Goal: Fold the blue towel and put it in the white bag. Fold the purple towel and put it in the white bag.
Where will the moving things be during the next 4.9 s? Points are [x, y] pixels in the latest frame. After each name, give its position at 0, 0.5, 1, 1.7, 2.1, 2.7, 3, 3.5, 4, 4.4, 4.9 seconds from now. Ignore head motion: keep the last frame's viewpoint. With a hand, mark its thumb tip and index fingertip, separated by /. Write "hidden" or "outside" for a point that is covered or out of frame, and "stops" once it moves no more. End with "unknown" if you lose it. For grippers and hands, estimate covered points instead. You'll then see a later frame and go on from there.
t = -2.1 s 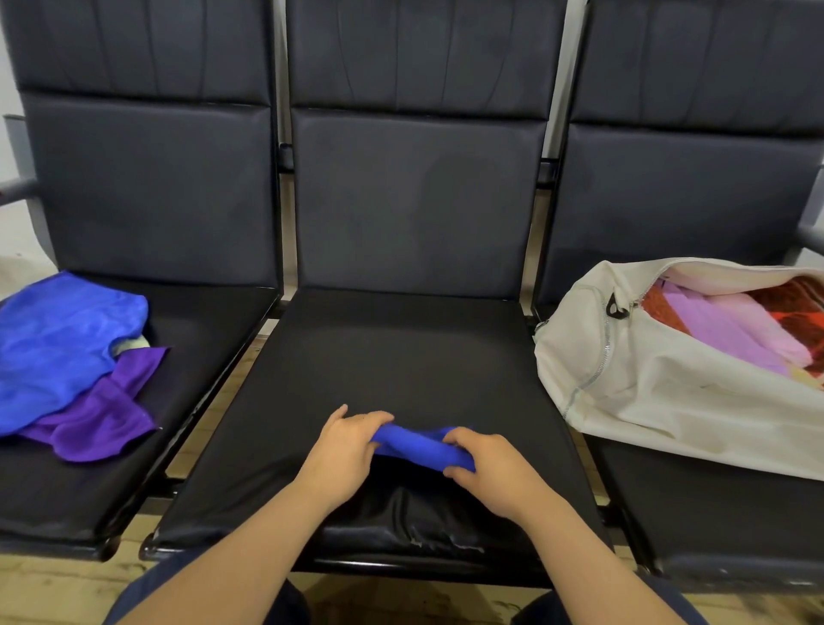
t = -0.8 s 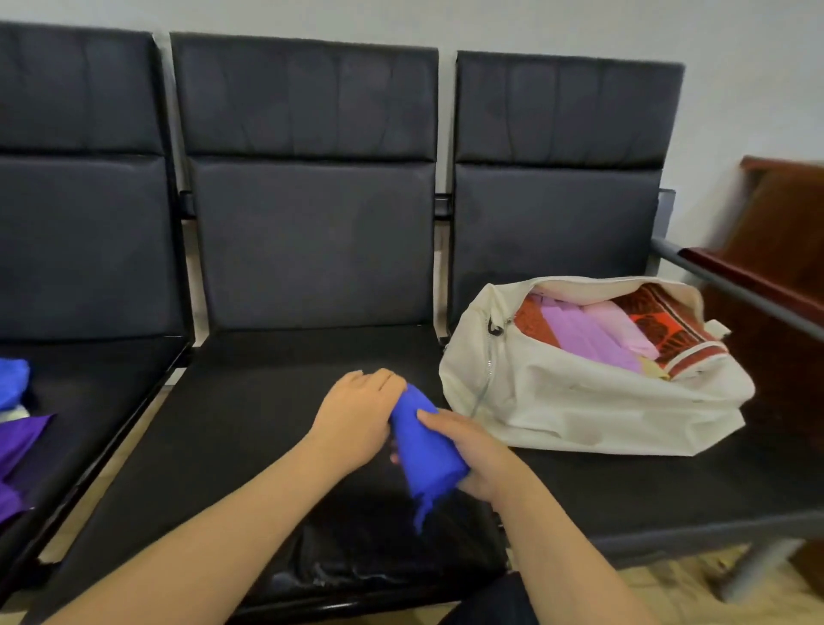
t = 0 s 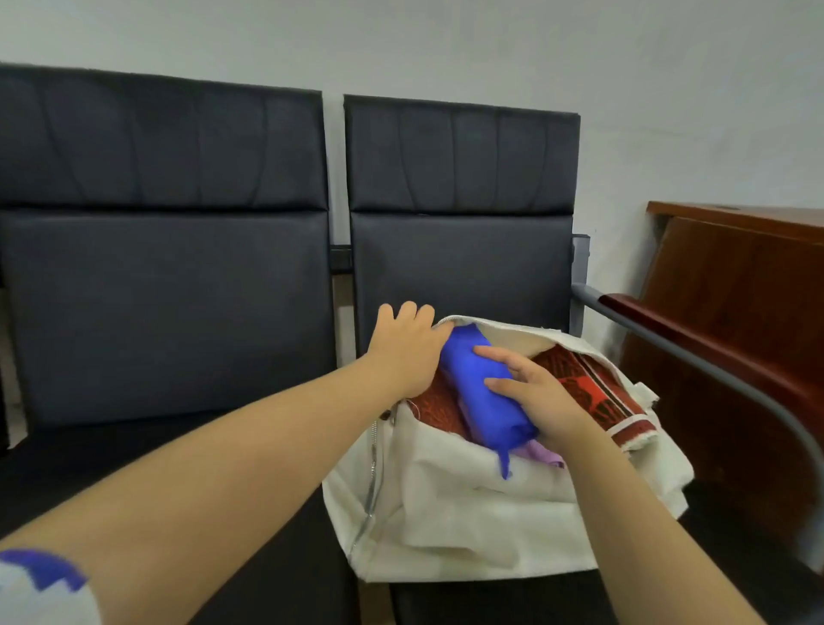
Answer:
blue towel: [485, 390] [471, 402] [476, 395] stops
white bag: [502, 470] [501, 469] [450, 494] stops
left hand: [426, 345]/[445, 312] [423, 353]/[442, 321] [335, 375]/[336, 364] outside outside outside outside outside/[7, 504] outside outside outside
right hand: [484, 385]/[471, 356] [461, 387]/[457, 358] [338, 373]/[343, 392] outside outside outside [134, 485]/[129, 493] [45, 501]/[69, 503] [153, 387]/[132, 384] [229, 353]/[215, 382] [18, 406]/[22, 398]

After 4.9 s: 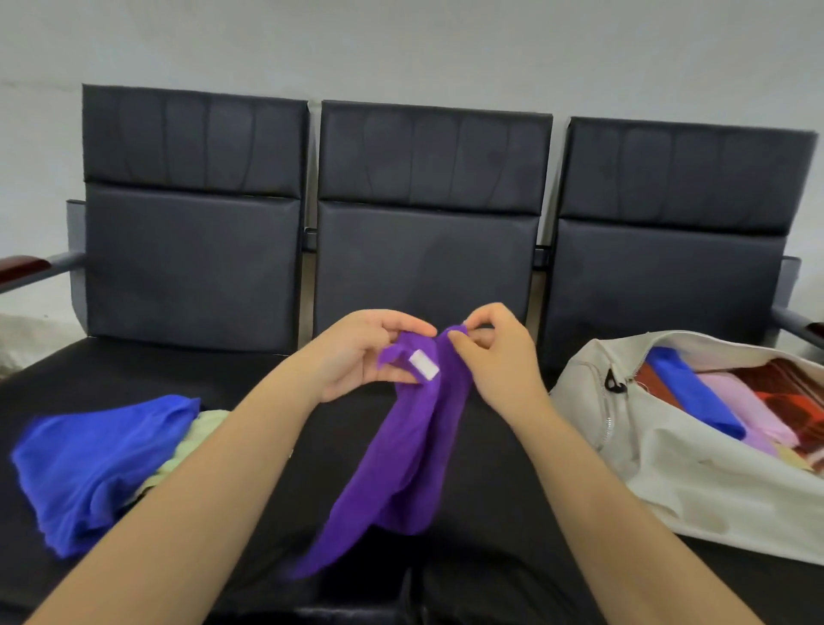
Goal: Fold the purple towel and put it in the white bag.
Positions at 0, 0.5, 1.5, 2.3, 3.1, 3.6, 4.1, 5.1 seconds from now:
purple towel: [409, 445] [426, 428] [421, 403] [430, 381] [415, 507] [417, 506] [405, 514] [409, 526]
left hand: [397, 354]/[435, 339] [431, 345]/[420, 350] [375, 315]/[380, 302] [371, 355]/[379, 347] [354, 514]/[347, 519] [351, 553]/[363, 541] [339, 518]/[339, 533] [359, 506]/[345, 493]
right hand: [455, 329]/[463, 325] [440, 346]/[436, 343] [492, 350]/[496, 352] [496, 390]/[491, 375] [477, 526]/[481, 529] [469, 566]/[459, 546] [462, 515]/[457, 514] [458, 523]/[467, 517]

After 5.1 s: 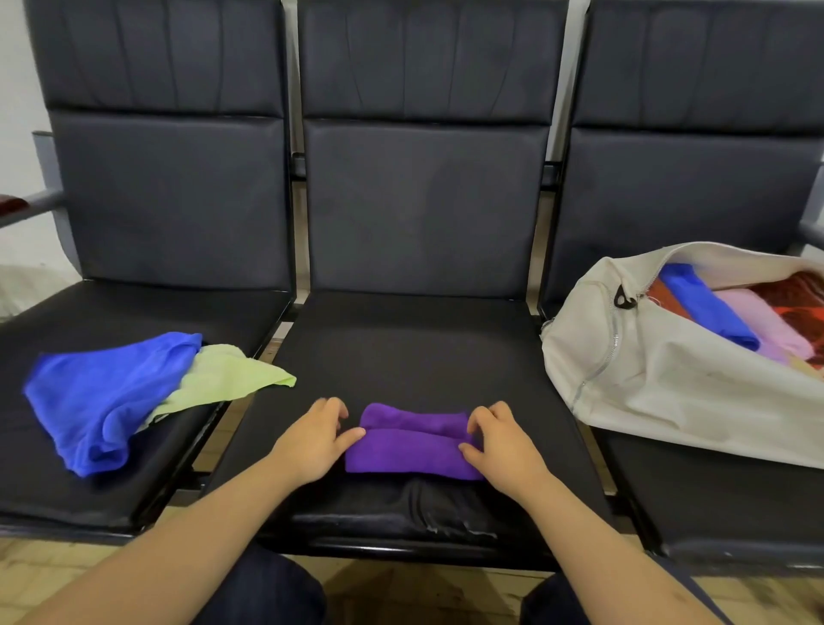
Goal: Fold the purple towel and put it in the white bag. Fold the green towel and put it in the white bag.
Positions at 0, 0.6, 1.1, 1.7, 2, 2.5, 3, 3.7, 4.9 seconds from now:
purple towel: [412, 442] [417, 442] [423, 434] [566, 352] [716, 291] [793, 341] [744, 314] [752, 312] [752, 312]
light green towel: [221, 378] [221, 378] [221, 378] [221, 378] [221, 378] [221, 378] [221, 378] [221, 378] [254, 375]
white bag: [695, 361] [695, 361] [695, 361] [695, 361] [695, 361] [723, 372] [751, 359] [717, 358] [717, 358]
left hand: [363, 427]/[349, 416] [367, 421]/[361, 412] [416, 415]/[412, 428] [562, 339]/[547, 331] [698, 265]/[658, 255] [707, 273]/[702, 268] [720, 235]/[740, 223] [604, 260]/[593, 242] [187, 399]/[152, 406]
right hand: [461, 440]/[469, 434] [465, 433]/[472, 436] [438, 448]/[449, 441] [558, 334]/[555, 344] [719, 279]/[699, 283] [785, 319]/[770, 302] [747, 291]/[732, 284] [604, 252]/[609, 260] [328, 362]/[329, 366]

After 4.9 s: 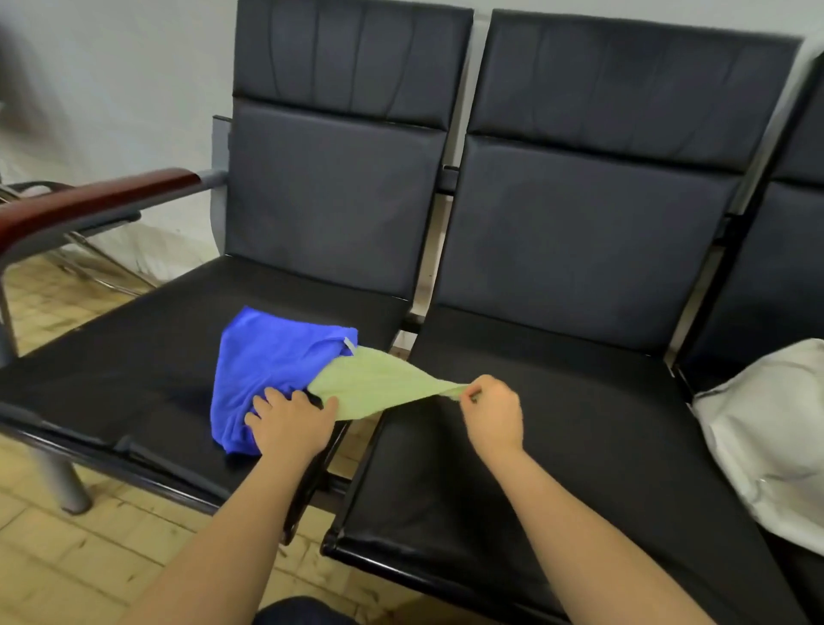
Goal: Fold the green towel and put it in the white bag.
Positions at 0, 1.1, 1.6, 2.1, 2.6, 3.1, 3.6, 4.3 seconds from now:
light green towel: [376, 381] [600, 405] [622, 391] [642, 376] [626, 423] [634, 365] [714, 449] [657, 379]
left hand: [328, 397]/[290, 396] [525, 319]/[535, 320] [557, 264]/[553, 279] [651, 319]/[681, 299] [633, 359]/[634, 322] [622, 294]/[611, 289] [650, 302]/[624, 252] [621, 321]/[623, 323]
right hand: [472, 391]/[470, 394] [689, 362]/[693, 373] [734, 286]/[737, 286] [659, 268]/[664, 258] [674, 306]/[673, 266] [725, 309]/[719, 308] [721, 299]/[717, 305] [739, 319]/[729, 317]

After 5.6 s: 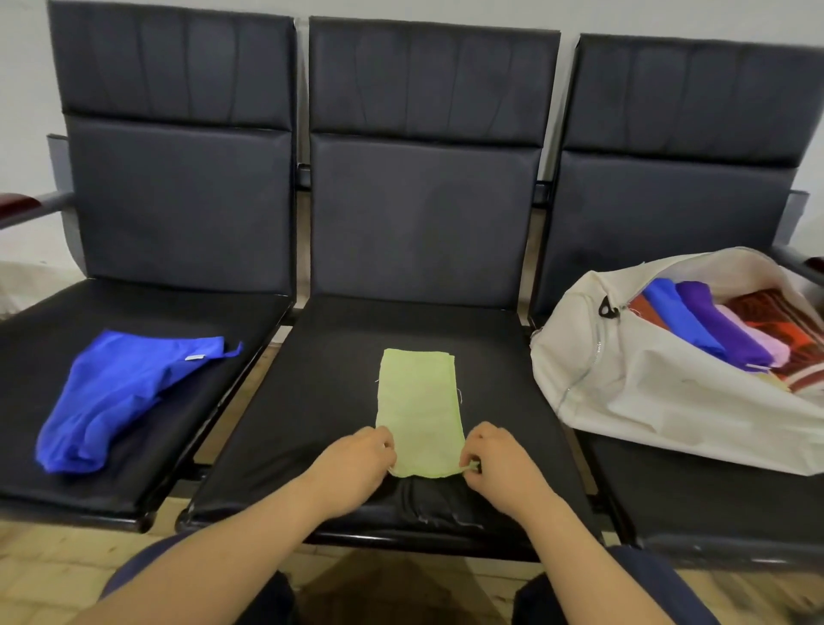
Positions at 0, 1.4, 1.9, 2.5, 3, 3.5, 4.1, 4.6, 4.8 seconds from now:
light green towel: [420, 412] [415, 414] [416, 422] [417, 436] [419, 441] [418, 453] [444, 450] [580, 357] [717, 318]
white bag: [685, 374] [685, 374] [685, 374] [685, 374] [685, 374] [685, 374] [685, 374] [685, 374] [769, 365]
left hand: [379, 470]/[389, 468] [378, 430]/[381, 434] [390, 453]/[392, 444] [382, 430]/[375, 421] [378, 430]/[387, 431] [392, 423]/[373, 426] [425, 415]/[411, 417] [577, 317]/[564, 311] [668, 273]/[663, 262]
right hand: [468, 464]/[461, 461] [452, 434]/[446, 434] [446, 458]/[440, 449] [453, 442]/[457, 434] [462, 437]/[460, 440] [448, 445]/[432, 448] [442, 450]/[451, 436] [576, 336]/[572, 345] [720, 300]/[720, 292]

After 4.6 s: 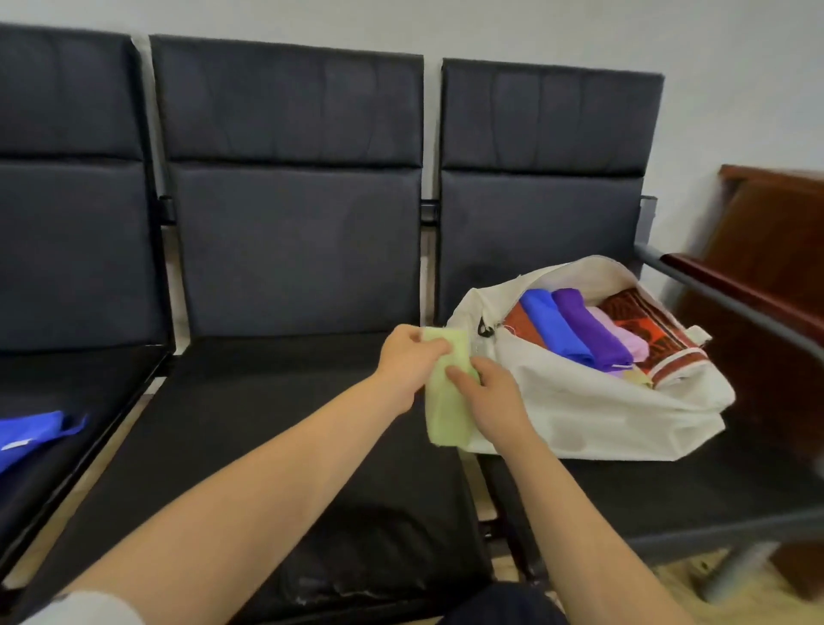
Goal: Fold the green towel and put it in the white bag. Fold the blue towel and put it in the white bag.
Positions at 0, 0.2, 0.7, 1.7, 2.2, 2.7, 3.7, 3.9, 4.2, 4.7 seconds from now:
light green towel: [447, 388] [563, 334] [616, 324] stops
blue towel: [26, 436] [26, 436] [26, 436] [26, 436] [26, 436] [65, 474] [311, 380] [322, 375] [337, 510] [335, 510]
white bag: [592, 380] [567, 405] [554, 400] [522, 386] stops
left hand: [448, 343]/[437, 337] [524, 290]/[520, 279] [559, 277]/[571, 263] [429, 295]/[431, 278] outside/[1, 442] outside [158, 390]/[170, 366] [157, 393]/[189, 395] [199, 488]/[205, 486] [224, 478]/[213, 486]
right hand: [447, 364]/[447, 372] [572, 312]/[572, 303] [612, 302]/[600, 294] [433, 294]/[442, 306] [39, 469]/[49, 469] [22, 474]/[34, 499] [350, 278]/[346, 283] [338, 253]/[330, 257] [368, 409]/[388, 419] [406, 469]/[414, 454]

